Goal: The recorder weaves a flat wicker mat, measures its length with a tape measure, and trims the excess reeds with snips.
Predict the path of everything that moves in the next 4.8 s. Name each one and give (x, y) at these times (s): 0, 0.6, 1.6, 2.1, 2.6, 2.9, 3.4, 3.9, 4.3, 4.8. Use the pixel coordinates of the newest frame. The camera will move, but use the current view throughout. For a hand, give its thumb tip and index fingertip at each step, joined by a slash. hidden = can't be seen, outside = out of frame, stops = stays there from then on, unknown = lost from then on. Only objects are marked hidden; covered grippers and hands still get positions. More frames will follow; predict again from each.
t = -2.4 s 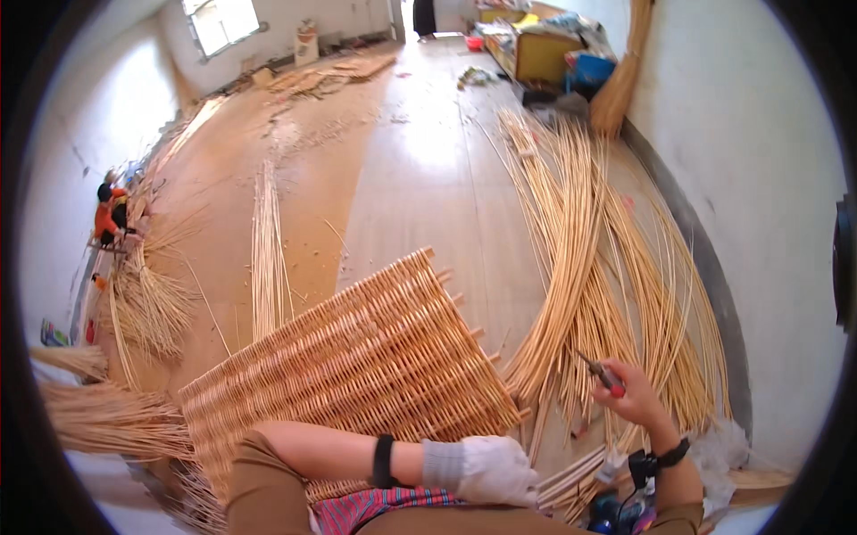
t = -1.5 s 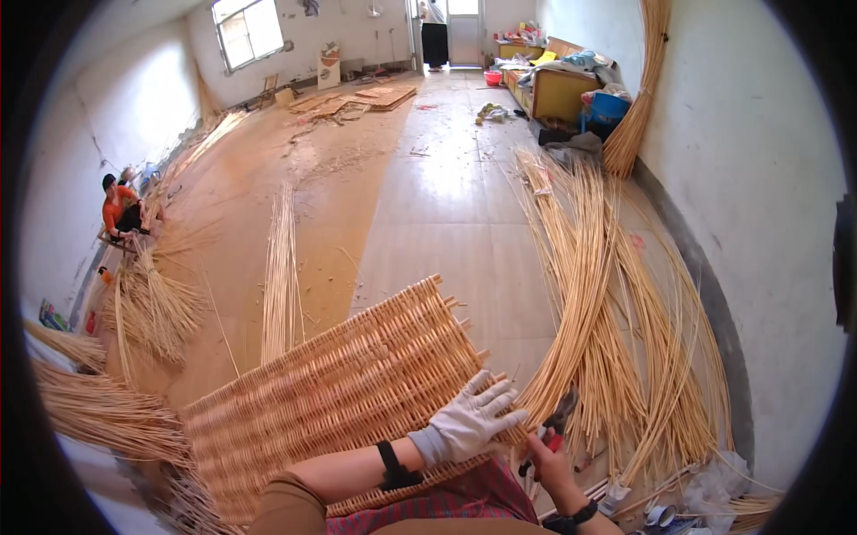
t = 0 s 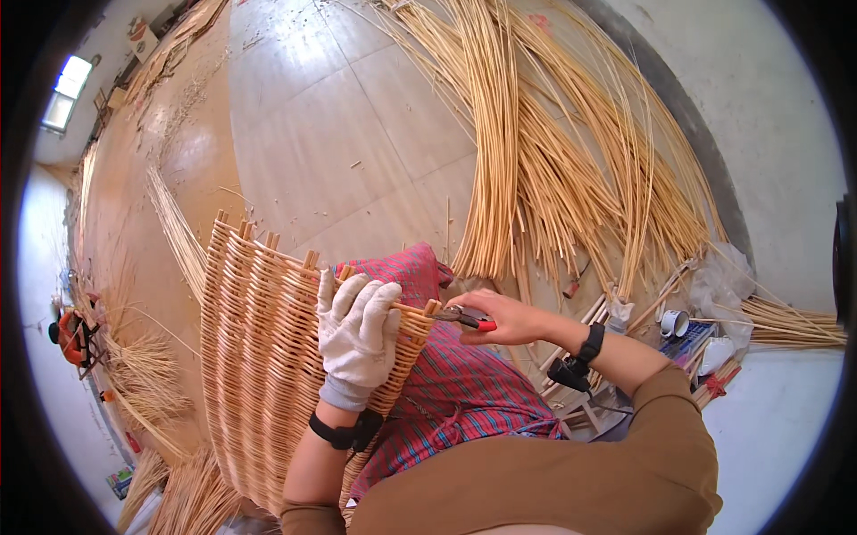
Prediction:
woven wicker mat: (279, 368) (279, 368) (279, 366) (275, 359) (269, 359) (265, 357) (263, 360) (263, 364) (265, 367) (259, 371)
red-handled snips: (467, 318) (471, 303) (443, 282) (398, 287) (376, 273) (367, 267) (343, 256) (340, 229) (310, 233) (316, 208)
left hand: (392, 308)/(393, 288) (395, 307)/(396, 286) (356, 304)/(344, 277) (399, 325)/(395, 312) (415, 329)/(406, 305) (417, 329)/(408, 304) (425, 333)/(415, 312) (423, 330)/(413, 307) stops
right hand: (462, 345)/(451, 307) (470, 322)/(479, 302) (438, 305)/(449, 284) (401, 309)/(385, 277) (384, 298)/(367, 258) (369, 279)/(371, 258) (343, 280)/(330, 247) (341, 252)/(354, 232) (311, 255)/(302, 216) (314, 224)/(332, 208)

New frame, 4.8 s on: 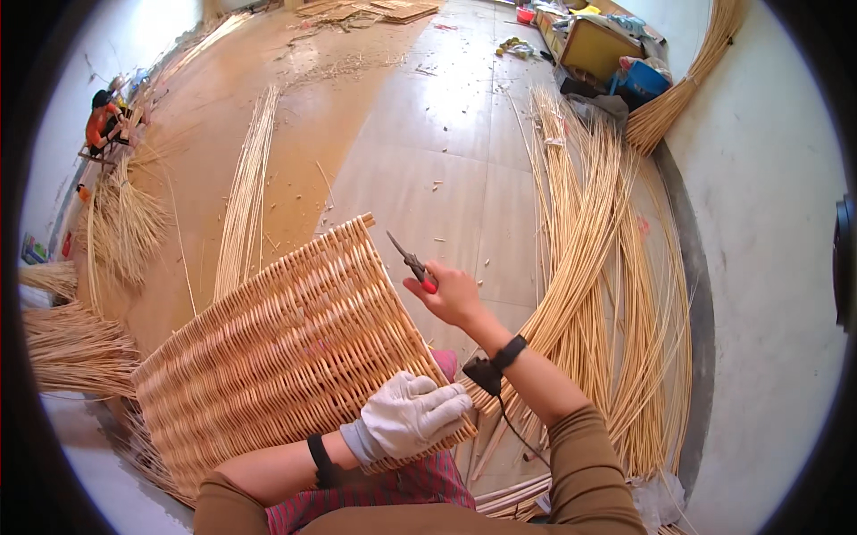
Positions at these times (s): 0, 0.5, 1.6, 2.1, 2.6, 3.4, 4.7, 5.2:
woven wicker mat: (295, 364) (288, 362) (323, 401) (266, 377) (289, 377) (339, 419) (329, 399) (326, 401)
red-handled snips: (418, 270) (391, 257) (520, 431) (486, 441) stops
left hand: (458, 425)/(466, 403) (464, 429)/(473, 404) (316, 277)/(311, 245) (264, 256)/(253, 242) (308, 260)/(292, 263) (461, 445)/(466, 434) (374, 214)/(355, 211) (377, 215)/(358, 219)
right hand: (407, 281)/(427, 279) (378, 270)/(381, 239) (497, 433)/(522, 422) (468, 459)/(478, 451) (416, 493)/(418, 487) (476, 479)/(457, 477) (496, 466)/(482, 484) (487, 467)/(473, 482)

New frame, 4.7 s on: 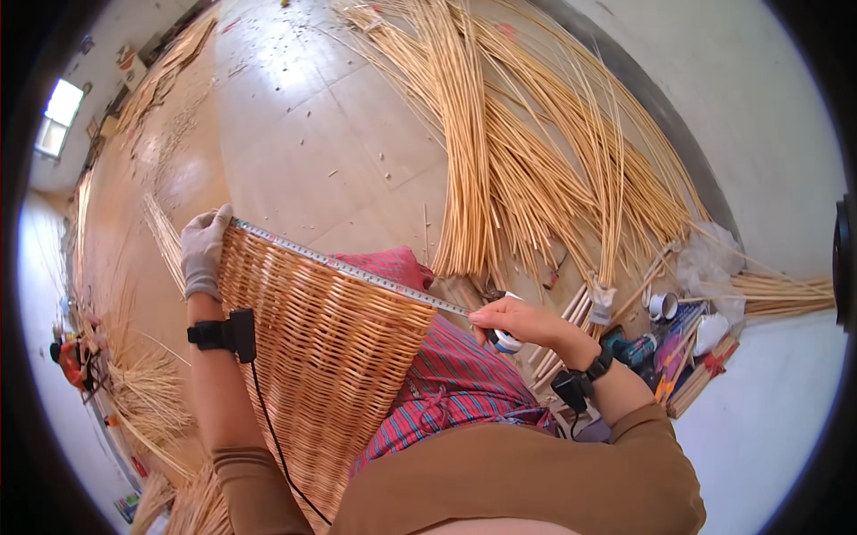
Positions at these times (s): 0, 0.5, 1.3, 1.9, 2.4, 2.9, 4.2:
woven wicker mat: (315, 361) (312, 365) (288, 361) (251, 377) (269, 385) (270, 311) (244, 366)
left hand: (229, 207)/(224, 217) (230, 206)/(228, 220) (426, 350)/(422, 295) (397, 266)/(380, 225) (428, 228)/(422, 204) (510, 262)/(514, 247) (395, 244)/(389, 231)
right hand: (472, 316)/(479, 342) (468, 323)/(472, 345) (499, 314)/(500, 325) (498, 316)/(525, 285) (511, 292)/(522, 272) (475, 304)/(485, 287) (484, 304)/(484, 303)

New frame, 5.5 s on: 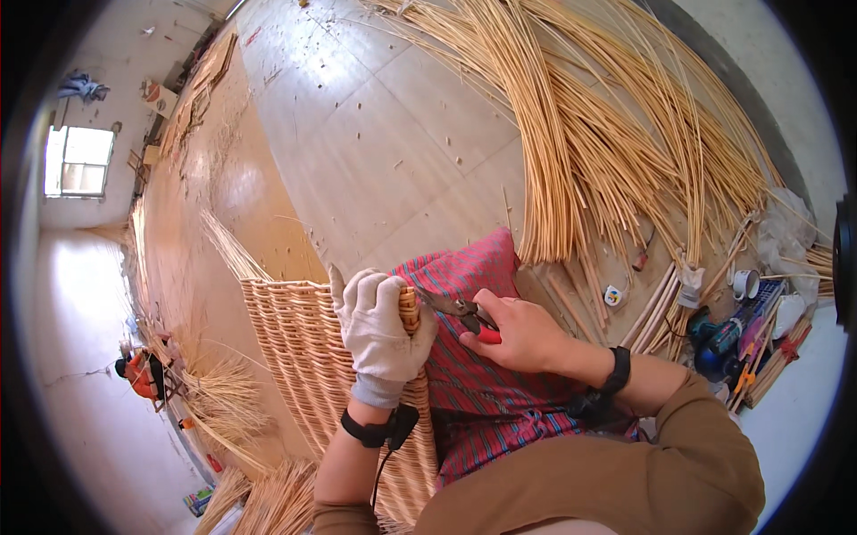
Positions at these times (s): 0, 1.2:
left hand: (422, 306)/(404, 286) (449, 316)/(385, 269)

